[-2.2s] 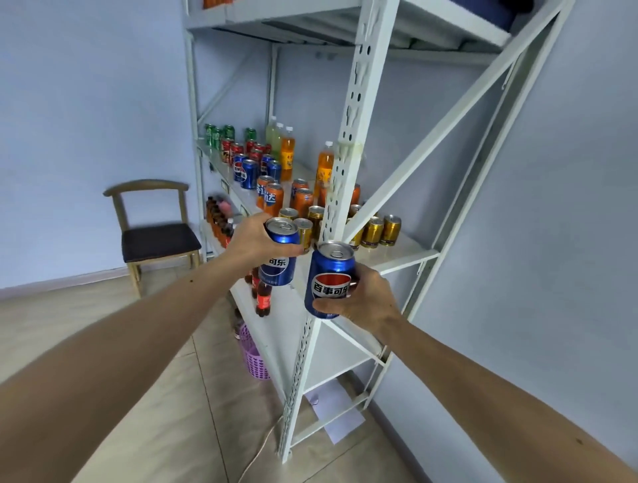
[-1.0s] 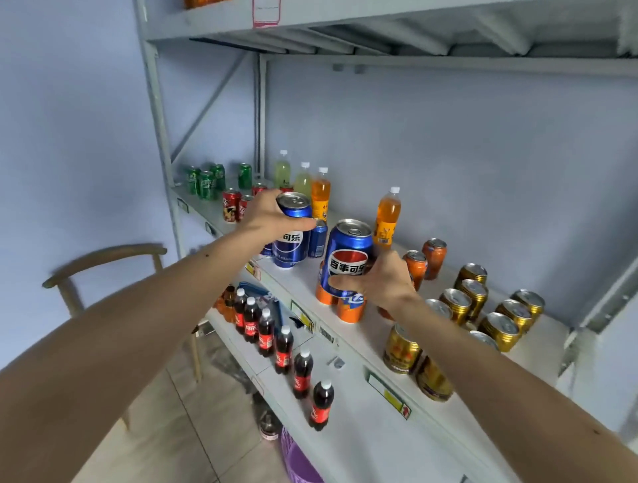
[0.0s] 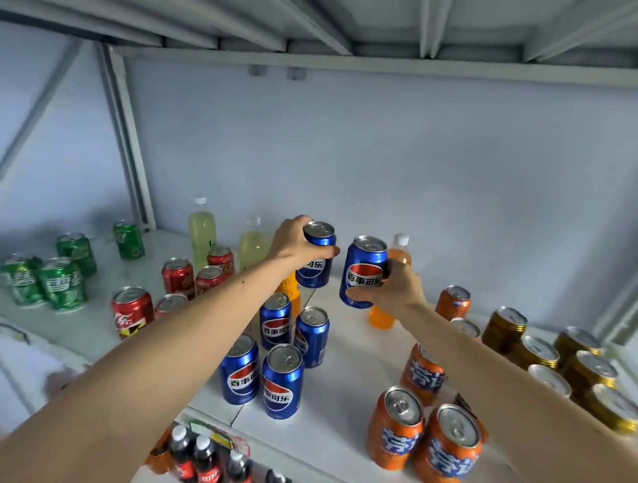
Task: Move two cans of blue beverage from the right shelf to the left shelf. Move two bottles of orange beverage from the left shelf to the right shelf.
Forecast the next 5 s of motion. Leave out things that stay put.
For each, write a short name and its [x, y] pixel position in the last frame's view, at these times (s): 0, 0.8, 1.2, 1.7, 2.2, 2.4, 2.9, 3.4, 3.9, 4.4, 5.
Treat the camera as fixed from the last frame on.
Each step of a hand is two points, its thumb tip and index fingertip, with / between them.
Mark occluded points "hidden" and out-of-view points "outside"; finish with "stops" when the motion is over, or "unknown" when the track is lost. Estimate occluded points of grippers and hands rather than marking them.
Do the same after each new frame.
blue Pepsi can: [316, 255] [318, 290] [319, 298] stops
blue Pepsi can: [364, 272] [352, 305] [352, 318] stops
orange soda bottle: [289, 289] [289, 289] [289, 289] [289, 289] [289, 289] [289, 289] [289, 289] [287, 267] [290, 264] [310, 219] [371, 228]
orange soda bottle: [390, 283] [390, 283] [390, 283] [390, 283] [390, 283] [390, 283] [390, 283] [390, 282] [391, 280] [407, 250] [459, 260]
left hand: [339, 251]/[319, 232] [333, 291]/[315, 276] [331, 301]/[316, 283] [333, 304]/[317, 283] [328, 279]/[313, 259] [320, 265]/[305, 251] [305, 252]/[281, 214] [305, 254]/[284, 228] [308, 250]/[289, 229] [331, 207]/[308, 182] [397, 210]/[375, 175]
right hand: [349, 294]/[367, 269] [335, 320]/[360, 302] [335, 330]/[360, 311] [339, 326]/[361, 311] [343, 293]/[372, 288] [346, 279]/[374, 278] [360, 270]/[407, 258] [370, 265]/[408, 259] [376, 262]/[409, 258] [393, 231]/[429, 223] [441, 235]/[493, 222]

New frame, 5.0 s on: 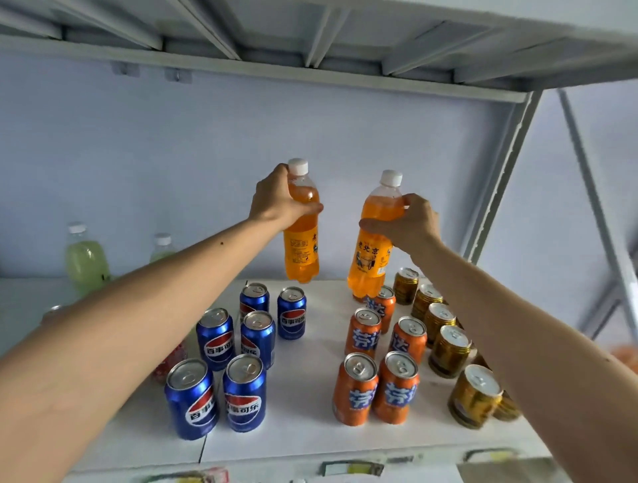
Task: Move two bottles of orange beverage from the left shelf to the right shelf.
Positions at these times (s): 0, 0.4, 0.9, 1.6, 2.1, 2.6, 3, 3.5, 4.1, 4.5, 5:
orange soda bottle: [301, 223] [387, 256] [603, 334] outside outside outside outside outside outside outside outside
orange soda bottle: [375, 237] [464, 274] outside outside outside outside outside outside outside outside outside
left hand: [323, 204]/[295, 175] [415, 235]/[388, 196] outside/[618, 252] outside outside outside outside outside outside outside outside
right hand: [361, 218]/[393, 202] [446, 254]/[488, 234] outside outside outside outside outside outside outside outside outside

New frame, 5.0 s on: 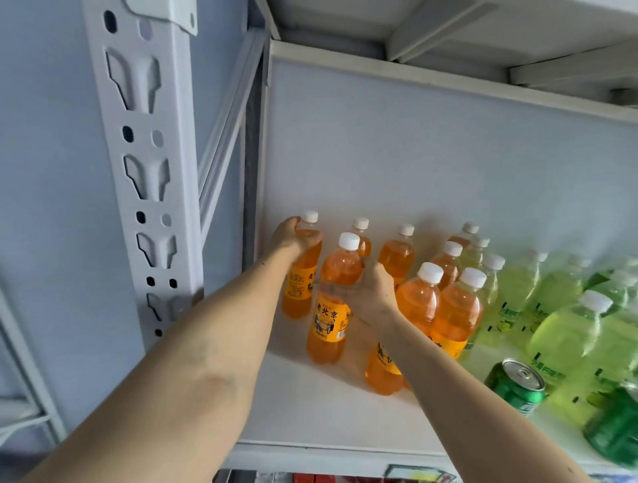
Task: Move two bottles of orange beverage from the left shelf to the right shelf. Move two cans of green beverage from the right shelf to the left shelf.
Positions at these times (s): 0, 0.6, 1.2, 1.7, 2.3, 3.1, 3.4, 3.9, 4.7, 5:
green Sprite can: [512, 389] [512, 389] [512, 389] [512, 389] [512, 389] [505, 393] [503, 391] [503, 397] outside outside
green Sprite can: [617, 426] [617, 426] [617, 426] [617, 426] [617, 426] [624, 423] [619, 421] [628, 427] [505, 466] outside
left hand: [322, 231]/[306, 220] [306, 295]/[302, 291] [301, 368]/[296, 355] [365, 407]/[363, 392] [537, 460]/[518, 428] [543, 441]/[477, 382] [538, 437]/[480, 381] [539, 438]/[482, 384] outside outside
right hand: [316, 284]/[345, 267] [316, 280]/[351, 265] [319, 283]/[361, 266] [369, 345]/[409, 305] [622, 453]/outside [620, 451]/outside [611, 452]/[629, 422] [622, 460]/[635, 428] outside/[511, 461] outside

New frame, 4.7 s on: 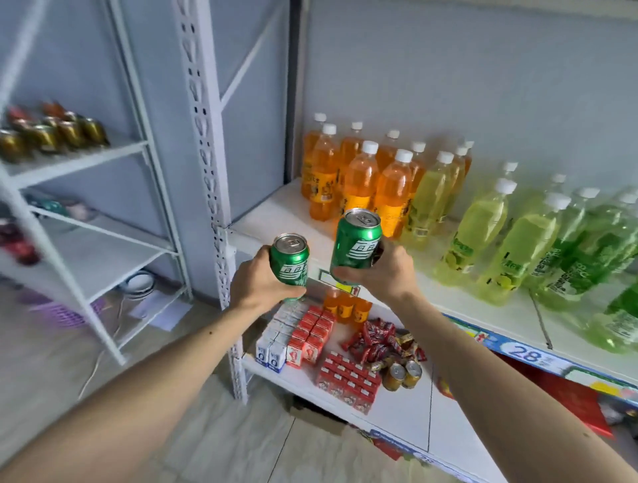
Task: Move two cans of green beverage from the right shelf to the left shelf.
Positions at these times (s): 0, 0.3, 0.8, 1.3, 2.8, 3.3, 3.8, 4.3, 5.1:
green Sprite can: [289, 265] [179, 254] [25, 215] outside outside outside outside outside outside
green Sprite can: [355, 246] [234, 222] [74, 184] outside outside outside outside outside outside
left hand: [308, 291]/[279, 260] [202, 278]/[172, 251] [53, 235]/[21, 215] outside outside outside outside outside outside
right hand: [336, 273]/[359, 244] [215, 253]/[240, 223] [55, 212]/[84, 187] outside outside outside outside outside outside

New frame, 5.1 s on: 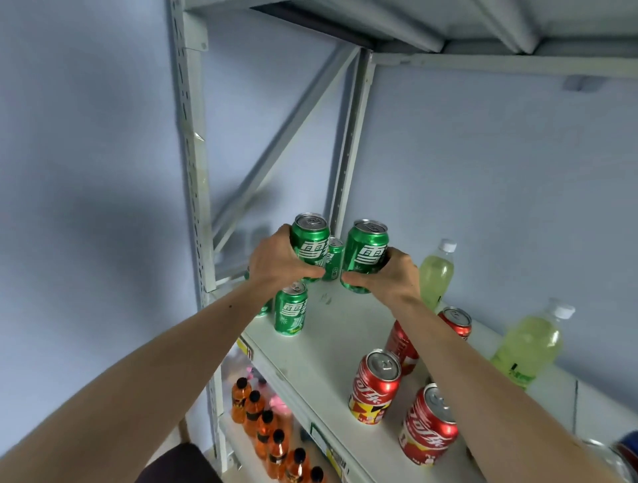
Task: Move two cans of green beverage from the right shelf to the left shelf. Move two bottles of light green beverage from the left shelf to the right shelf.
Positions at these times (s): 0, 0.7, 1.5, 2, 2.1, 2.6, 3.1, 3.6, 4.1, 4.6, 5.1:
green Sprite can: [310, 245] [326, 247] [321, 278] [318, 278] [317, 276] [319, 276] [319, 276] [319, 276] [319, 276] hidden hidden
green Sprite can: [364, 256] [365, 254] [356, 272] [355, 276] [353, 275] [359, 274] [359, 274] [359, 274] [359, 274] [359, 274] hidden
light green drink bottle: [435, 278] [435, 278] [435, 278] [435, 278] [435, 278] [435, 278] [435, 278] [429, 284] [430, 285] [445, 253] [531, 264]
light green drink bottle: [528, 349] [528, 349] [528, 349] [528, 349] [528, 349] [528, 349] [528, 349] [522, 355] [522, 355] [568, 333] outside
left hand: [325, 273]/[300, 242] [334, 270]/[332, 224] [317, 292]/[325, 257] [322, 284]/[333, 251] [327, 276]/[338, 244] [383, 264]/[388, 241] [431, 300]/[426, 264] [432, 304]/[421, 265] [431, 307]/[433, 281] [450, 276]/[446, 245] [535, 297]/[532, 255]
right hand: [344, 278]/[367, 261] [344, 266]/[375, 259] [337, 279]/[367, 272] [341, 278]/[373, 274] [343, 269]/[377, 262] [397, 245]/[419, 232] [505, 316]/[534, 319] [503, 324]/[564, 325] [503, 330]/[547, 329] [545, 306]/[599, 306] outside

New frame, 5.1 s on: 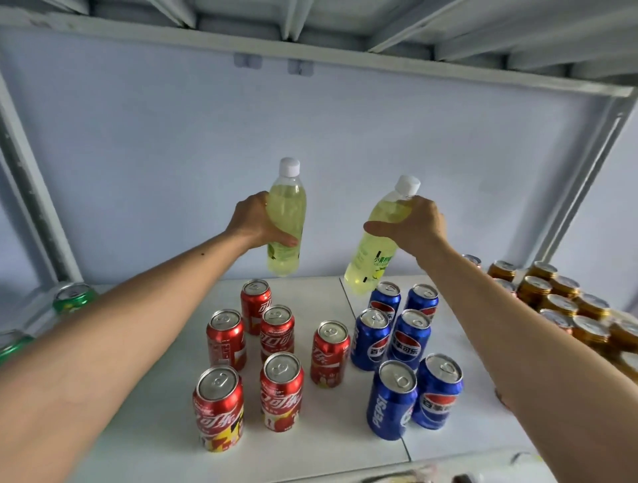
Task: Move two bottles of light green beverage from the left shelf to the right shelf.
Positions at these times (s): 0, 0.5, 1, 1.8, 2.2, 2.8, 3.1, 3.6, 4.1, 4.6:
light green drink bottle: [285, 218] [445, 249] [636, 289] outside outside outside outside outside outside outside
light green drink bottle: [381, 237] [589, 283] outside outside outside outside outside outside outside outside
left hand: [299, 242]/[282, 210] [473, 285]/[435, 237] outside/[620, 270] outside outside outside outside outside outside outside
right hand: [366, 222]/[390, 206] [570, 264]/[588, 240] outside outside outside outside outside outside outside outside

